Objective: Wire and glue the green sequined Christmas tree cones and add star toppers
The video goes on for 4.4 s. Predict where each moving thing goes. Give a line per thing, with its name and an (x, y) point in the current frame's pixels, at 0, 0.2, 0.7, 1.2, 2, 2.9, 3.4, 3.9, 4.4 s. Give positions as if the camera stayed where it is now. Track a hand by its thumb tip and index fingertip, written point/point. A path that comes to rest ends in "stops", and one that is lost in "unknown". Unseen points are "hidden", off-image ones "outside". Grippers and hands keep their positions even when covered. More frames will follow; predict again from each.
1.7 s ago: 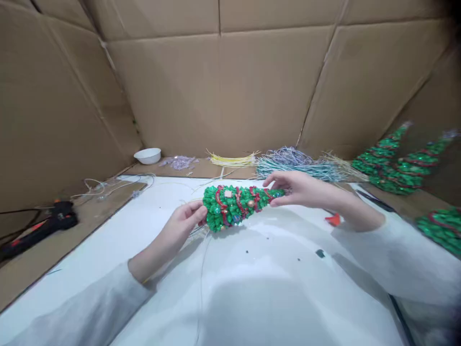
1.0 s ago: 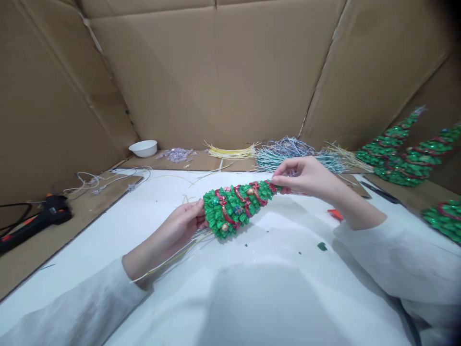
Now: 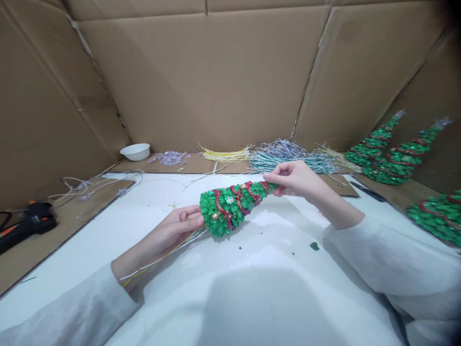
green sequined Christmas tree cone: (233, 205) (231, 208) (227, 207) (223, 205) (213, 218) (203, 218) (202, 222) (209, 220) (215, 218)
pair of yellow and white wires: hidden hidden hidden hidden hidden (156, 183) (153, 100) outside (341, 88)
left hand: (208, 219)/(219, 208) (202, 210)/(215, 210) (195, 200)/(208, 199) (202, 210)/(211, 199) (201, 228)/(200, 218) (202, 228)/(200, 228) (200, 224)/(199, 223) (201, 223)/(210, 221) (204, 221)/(210, 215)
right hand: (261, 180)/(272, 182) (259, 177)/(272, 183) (266, 171)/(269, 176) (263, 177)/(264, 181) unknown

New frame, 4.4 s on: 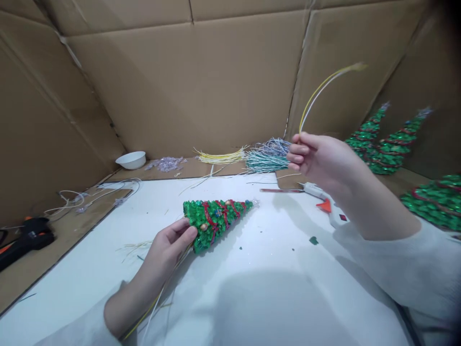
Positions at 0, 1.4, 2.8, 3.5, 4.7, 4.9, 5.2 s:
green sequined Christmas tree cone: (212, 220) (223, 230) (219, 219) stops
pair of yellow and white wires: (322, 86) (259, 146) (235, 211) (226, 224) (221, 225) stops
left hand: (201, 223)/(207, 217) (210, 272)/(216, 250) (207, 235)/(215, 225) (210, 235)/(215, 229) stops
right hand: (295, 137)/(300, 142) (280, 153)/(276, 161) (247, 211)/(239, 217) (233, 223)/(235, 229) (230, 222)/(234, 230) (232, 221)/(236, 231) (230, 222)/(232, 229)

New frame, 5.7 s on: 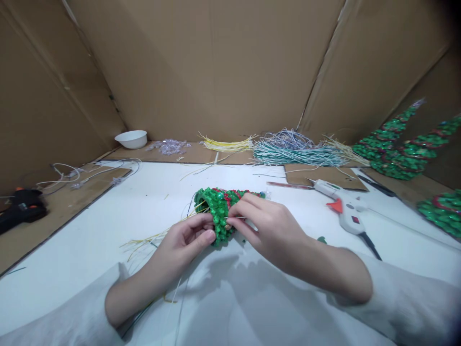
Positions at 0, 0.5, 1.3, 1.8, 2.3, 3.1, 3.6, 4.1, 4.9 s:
pair of yellow and white wires: (225, 218) (234, 215) (230, 216) (233, 213) (237, 208) (229, 207) (233, 205) (231, 206) (232, 201)
left hand: (218, 230)/(222, 225) (218, 229)/(223, 222) (218, 232)/(215, 228) (216, 230)/(214, 223) (216, 227)/(213, 222) (209, 219)/(217, 218) (210, 221)/(214, 221) stops
right hand: (234, 218)/(233, 222) (243, 214)/(235, 215) (237, 215)/(240, 222) (246, 210)/(240, 217) (252, 210)/(253, 219) (245, 204)/(240, 210) (250, 200)/(254, 211) (250, 201)/(250, 209) (252, 195)/(254, 203)

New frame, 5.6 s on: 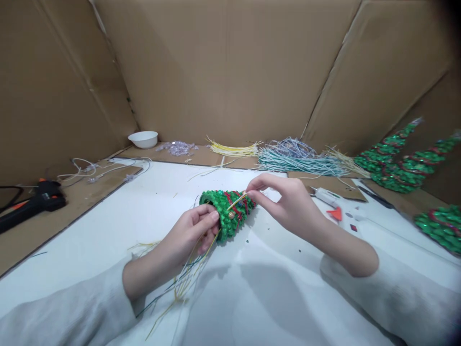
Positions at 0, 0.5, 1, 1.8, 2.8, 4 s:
green sequined Christmas tree cone: (229, 210) (238, 200) (239, 203) (236, 203) (235, 200) (236, 198)
pair of yellow and white wires: (236, 201) (239, 193) (230, 224) (227, 236) (223, 238) (221, 240)
left hand: (224, 214)/(218, 225) (238, 195)/(229, 215) (238, 204)/(228, 217) (236, 211)/(233, 215) (234, 210)/(232, 216) (236, 214)/(230, 219)
right hand: (250, 193)/(249, 195) (250, 177)/(252, 182) (250, 189)/(242, 194) (246, 195)/(242, 200) (246, 198)/(244, 203) (237, 214)/(243, 208)

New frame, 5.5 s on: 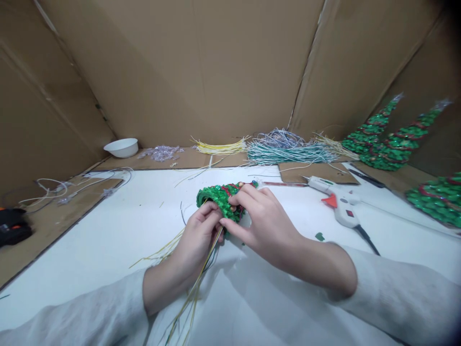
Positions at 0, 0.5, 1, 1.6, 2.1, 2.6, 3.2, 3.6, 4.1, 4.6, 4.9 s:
pair of yellow and white wires: (211, 252) (211, 249) (211, 248) (212, 249) (211, 248) (211, 248) (211, 247) (210, 247) (209, 248) (209, 247) (204, 244)
left hand: (226, 214)/(221, 220) (226, 212)/(222, 217) (228, 214)/(218, 225) (227, 213)/(218, 224) (229, 214)/(222, 221) (227, 213)/(221, 223) (227, 215)/(221, 222) (226, 213)/(221, 223) (226, 212)/(220, 224) (224, 213)/(221, 213) (216, 221)/(208, 223)
right hand: (225, 218)/(231, 212) (226, 219)/(231, 208) (226, 219)/(230, 208) (226, 218)/(231, 213) (225, 220)/(230, 213) (225, 221)/(230, 209) (225, 220)/(229, 210) (226, 218)/(228, 210) (226, 221)/(229, 208) (225, 220)/(228, 207) (227, 221)/(219, 208)

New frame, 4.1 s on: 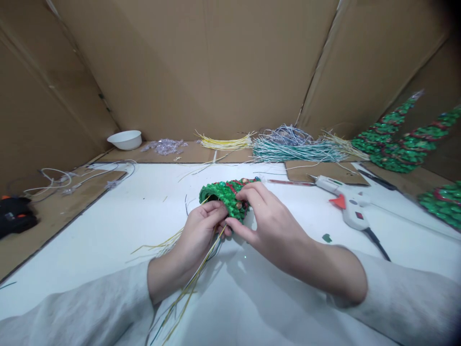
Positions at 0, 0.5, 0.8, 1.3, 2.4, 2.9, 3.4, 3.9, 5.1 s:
green sequined Christmas tree cone: (228, 195) (228, 195) (229, 194) (230, 193) (231, 195) (235, 197) (242, 197) (242, 198) (229, 196)
pair of yellow and white wires: (214, 244) (214, 243) (209, 240) (196, 230) hidden (216, 280) (212, 268) (211, 265) (248, 258)
left hand: (232, 209)/(226, 221) (231, 210)/(227, 210) (223, 218)/(214, 219) (212, 230)/(205, 227) unknown
right hand: (233, 218)/(236, 205) (232, 217)/(235, 204) (234, 218)/(227, 205) (230, 234)/(222, 226) (216, 264)/(219, 221) (207, 296)/(218, 234) (206, 308)/(220, 239) (205, 311)/(225, 242) (245, 223)/(233, 208)

